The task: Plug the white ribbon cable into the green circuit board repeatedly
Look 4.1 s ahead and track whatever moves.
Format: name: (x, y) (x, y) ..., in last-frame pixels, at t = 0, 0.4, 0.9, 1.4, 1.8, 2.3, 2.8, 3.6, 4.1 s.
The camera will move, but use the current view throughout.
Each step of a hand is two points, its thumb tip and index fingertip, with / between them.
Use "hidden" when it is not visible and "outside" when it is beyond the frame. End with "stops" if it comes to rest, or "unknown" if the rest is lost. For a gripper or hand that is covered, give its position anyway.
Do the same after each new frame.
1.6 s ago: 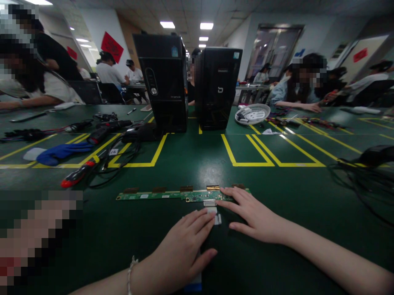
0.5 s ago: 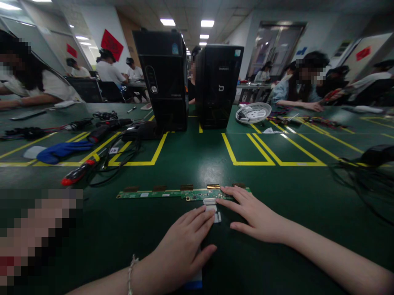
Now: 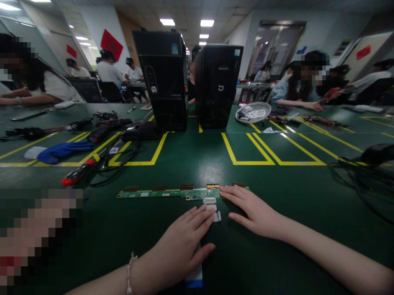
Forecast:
white ribbon cable: (211, 213) (210, 213) (210, 213) (210, 213) (209, 213) (209, 213) (210, 212) (194, 231) (194, 231)
left hand: (214, 248)/(218, 216) (211, 247)/(219, 216) (212, 249)/(220, 216) (210, 250)/(218, 217) (209, 248)/(218, 217) (211, 249)/(218, 215) (211, 243)/(219, 214) (170, 187)/(164, 198) (174, 190)/(169, 202)

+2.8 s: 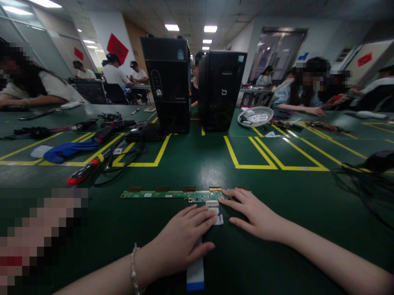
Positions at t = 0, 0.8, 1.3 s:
white ribbon cable: (212, 216) (197, 234) (196, 234)
left hand: (213, 247)/(222, 218) (174, 189)/(167, 200) (177, 192)/(171, 204)
right hand: (231, 220)/(218, 200) (233, 213)/(220, 209) (209, 245)/(196, 219)

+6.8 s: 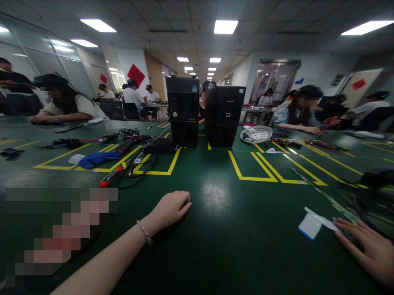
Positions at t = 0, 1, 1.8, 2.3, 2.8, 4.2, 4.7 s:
white ribbon cable: (316, 221) (204, 241) (202, 249) stops
long green circuit board: (330, 201) (330, 201) (330, 201) (339, 205) (317, 199) (239, 201) (210, 201)
left hand: (190, 204)/(188, 206) (191, 204)/(188, 204) (189, 204)/(188, 205) (190, 204)/(188, 206) (190, 204)/(188, 206) (193, 204)/(199, 198) (196, 207)/(203, 200)
right hand: (339, 235)/(331, 227) (225, 245)/(211, 226) (232, 257)/(215, 237) (296, 180)/(310, 176) (286, 184)/(298, 187) unknown

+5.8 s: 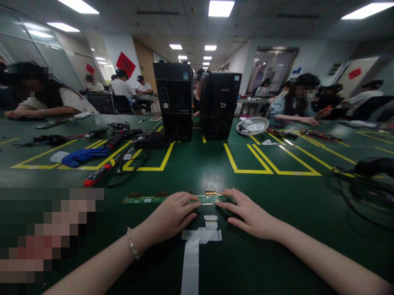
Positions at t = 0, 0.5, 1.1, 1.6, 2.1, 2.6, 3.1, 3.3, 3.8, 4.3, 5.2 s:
white ribbon cable: (195, 246) (208, 231) (209, 225) (208, 221) stops
left hand: (195, 217)/(203, 209) (210, 257)/(220, 231) (213, 266)/(216, 227) (214, 261)/(216, 221) (212, 259)/(217, 222) (213, 258)/(217, 221) (210, 251)/(217, 220) (208, 250)/(217, 219) (205, 240)/(216, 220) (203, 235)/(216, 219) (212, 248)/(217, 216)

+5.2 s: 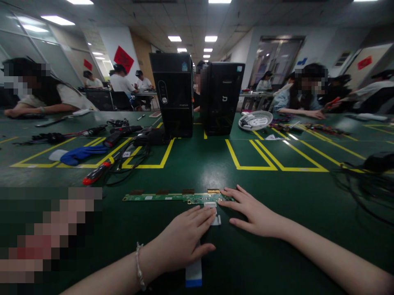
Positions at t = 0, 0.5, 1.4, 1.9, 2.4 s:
white ribbon cable: (209, 218) (195, 234) (195, 234) (203, 224) (210, 215)
long green circuit board: (184, 197) (186, 197) (186, 197) (188, 200) (205, 185)
left hand: (215, 248)/(219, 215) (183, 192)/(188, 189) (163, 181)/(162, 176) (167, 179)/(166, 177) (166, 175)/(168, 175)

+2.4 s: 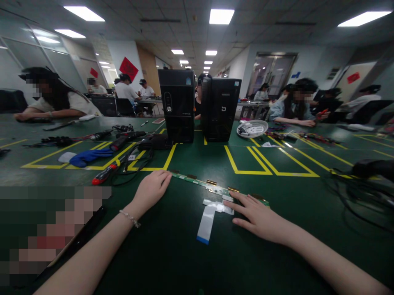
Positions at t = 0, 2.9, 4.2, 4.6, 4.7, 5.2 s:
white ribbon cable: (210, 214) hidden hidden hidden hidden (282, 229)
long green circuit board: (206, 185) (334, 197) stops
left hand: (171, 176)/(172, 176) (176, 190)/(177, 182) stops

